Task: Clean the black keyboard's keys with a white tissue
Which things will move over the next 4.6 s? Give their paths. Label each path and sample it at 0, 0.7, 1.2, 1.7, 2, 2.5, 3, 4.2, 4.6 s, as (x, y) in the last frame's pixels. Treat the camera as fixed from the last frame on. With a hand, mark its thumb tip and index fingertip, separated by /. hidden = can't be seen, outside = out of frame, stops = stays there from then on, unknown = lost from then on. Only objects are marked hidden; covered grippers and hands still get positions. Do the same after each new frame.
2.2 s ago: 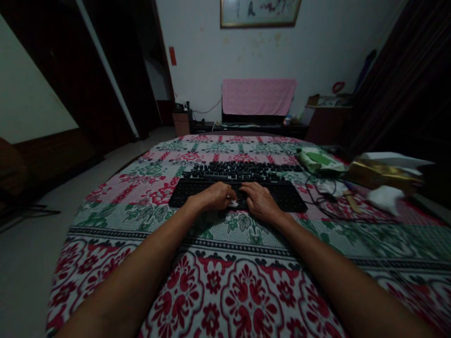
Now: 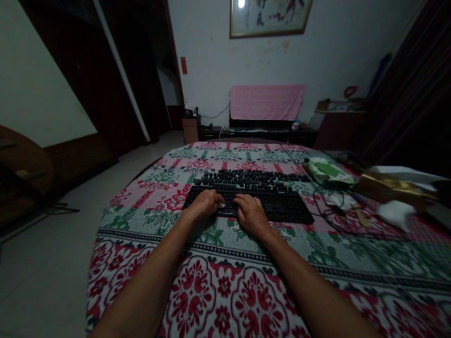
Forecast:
small white tissue wad: (221, 205) (221, 197) (223, 199) (224, 199) (225, 199) (225, 197) (225, 193) (226, 188) (226, 188)
left hand: (217, 203)/(223, 203) (219, 198)/(224, 196) (217, 199)/(225, 198) (220, 198)/(224, 198) (221, 201)/(225, 202) (220, 197)/(225, 197) (220, 193)/(223, 193) (220, 187)/(225, 186) (221, 187)/(226, 186)

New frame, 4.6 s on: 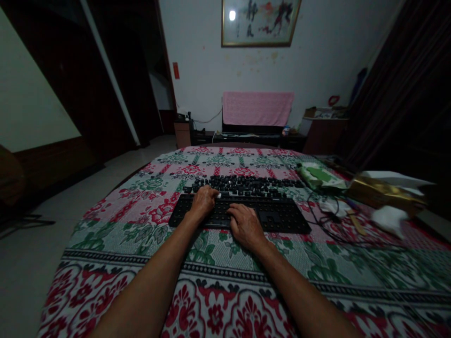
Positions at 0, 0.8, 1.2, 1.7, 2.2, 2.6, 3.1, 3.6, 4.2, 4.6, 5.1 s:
small white tissue wad: (218, 195) (206, 193) (198, 192) (207, 195) (209, 193) (211, 196) (204, 195) (199, 193) (197, 192) (203, 198) (213, 202)
black keyboard: (239, 213) (239, 213) (239, 213) (247, 214) stops
left hand: (212, 195)/(218, 194) (199, 193)/(204, 191) (195, 192)/(198, 191) (202, 194)/(206, 192) (204, 194)/(209, 192) (205, 195)/(211, 194) (199, 194)/(205, 192) (195, 193)/(199, 192) (193, 193)/(197, 192) (199, 197)/(204, 196) (206, 198)/(212, 198)
right hand: (233, 218)/(226, 212) (233, 218)/(226, 212) (233, 219)/(226, 212) (241, 216)/(237, 214) (236, 216)/(231, 212) stops

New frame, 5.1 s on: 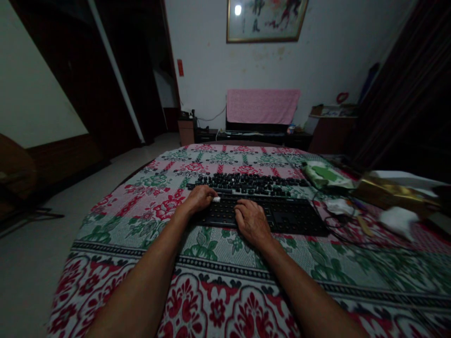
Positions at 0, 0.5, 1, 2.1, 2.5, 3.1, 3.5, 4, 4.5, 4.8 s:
small white tissue wad: (216, 199) (212, 198) (211, 198) (215, 199) (213, 198) (212, 200) (212, 201) (211, 203) (206, 197) (210, 200)
left hand: (209, 196)/(215, 196) (207, 196)/(212, 194) (205, 197)/(211, 196) (212, 198)/(214, 197) (211, 197)/(212, 197) (211, 199)/(212, 198) (213, 201)/(212, 201) (214, 204)/(212, 204) (207, 198)/(206, 198) (211, 201)/(209, 200)

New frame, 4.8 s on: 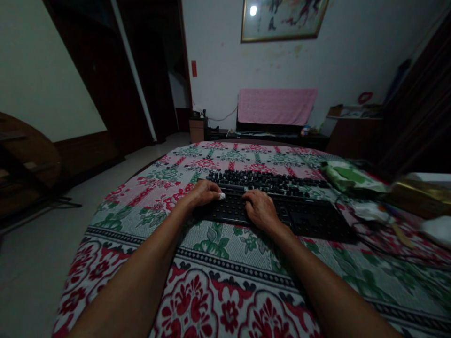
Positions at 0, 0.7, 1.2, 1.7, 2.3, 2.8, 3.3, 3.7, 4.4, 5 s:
small white tissue wad: (222, 195) (222, 199) (225, 202) (225, 205) (220, 199) (221, 197) (221, 192) (223, 199) (227, 204) (230, 212)
left hand: (223, 196)/(221, 196) (222, 199)/(220, 199) (225, 203)/(223, 203) (226, 206)/(224, 206) (221, 200)/(219, 201) (222, 198)/(225, 194) (222, 193)/(223, 194) (225, 200)/(227, 195) (226, 204)/(229, 204) (227, 211)/(232, 212)

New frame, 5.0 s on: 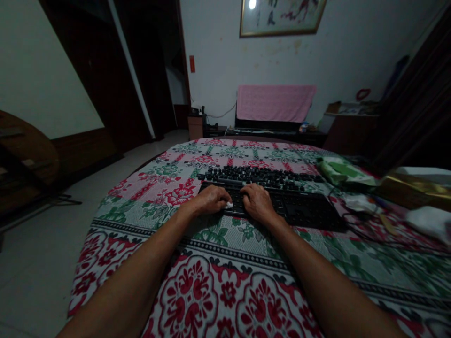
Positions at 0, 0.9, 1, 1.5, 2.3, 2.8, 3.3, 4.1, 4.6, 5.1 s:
small white tissue wad: (229, 205) (227, 199) (227, 200) (231, 204) (215, 203) (212, 196) (214, 195) (204, 202) (209, 192) (219, 189)
left hand: (226, 203)/(231, 205) (225, 198)/(230, 199) (225, 198)/(230, 198) (227, 202)/(233, 203) (215, 204)/(215, 206) (211, 198)/(214, 199) (213, 194)/(215, 195) (204, 203)/(203, 205) (208, 193)/(211, 193) (211, 187)/(216, 177)
right hand: (246, 196)/(241, 192) (248, 195)/(242, 192) (248, 195)/(242, 192) (248, 195)/(242, 192) (248, 195)/(242, 193) (248, 195)/(241, 193) (248, 195)/(241, 193) (248, 195)/(242, 192) (245, 193)/(239, 190) (224, 189)/(219, 186)

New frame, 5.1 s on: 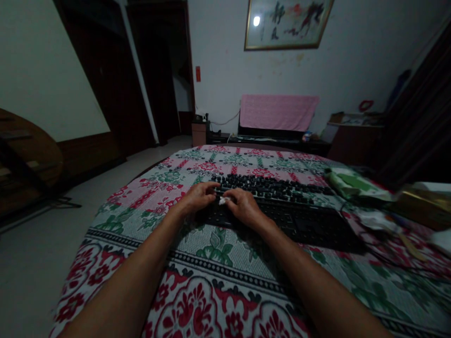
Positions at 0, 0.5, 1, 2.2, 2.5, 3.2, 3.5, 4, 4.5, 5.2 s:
small white tissue wad: (223, 200) (218, 192) (230, 194) (229, 191) (206, 190) (209, 192) (206, 197) (210, 192) (207, 202) (205, 208)
left hand: (214, 198)/(220, 187) (207, 191)/(210, 190) (208, 191)/(210, 191) (206, 194)/(209, 189) (206, 195)/(208, 185) (205, 196)/(209, 186) (205, 197)/(208, 186) (205, 197)/(209, 186) (204, 196)/(209, 187) (208, 196)/(211, 194)
right hand: (228, 200)/(223, 197) (223, 192)/(219, 190) (236, 195)/(231, 193) (234, 191)/(230, 189) (212, 191)/(208, 189) (212, 192)/(207, 190) (212, 196)/(206, 193) (213, 194)/(207, 192) (211, 203)/(207, 200) (211, 209)/(206, 205)

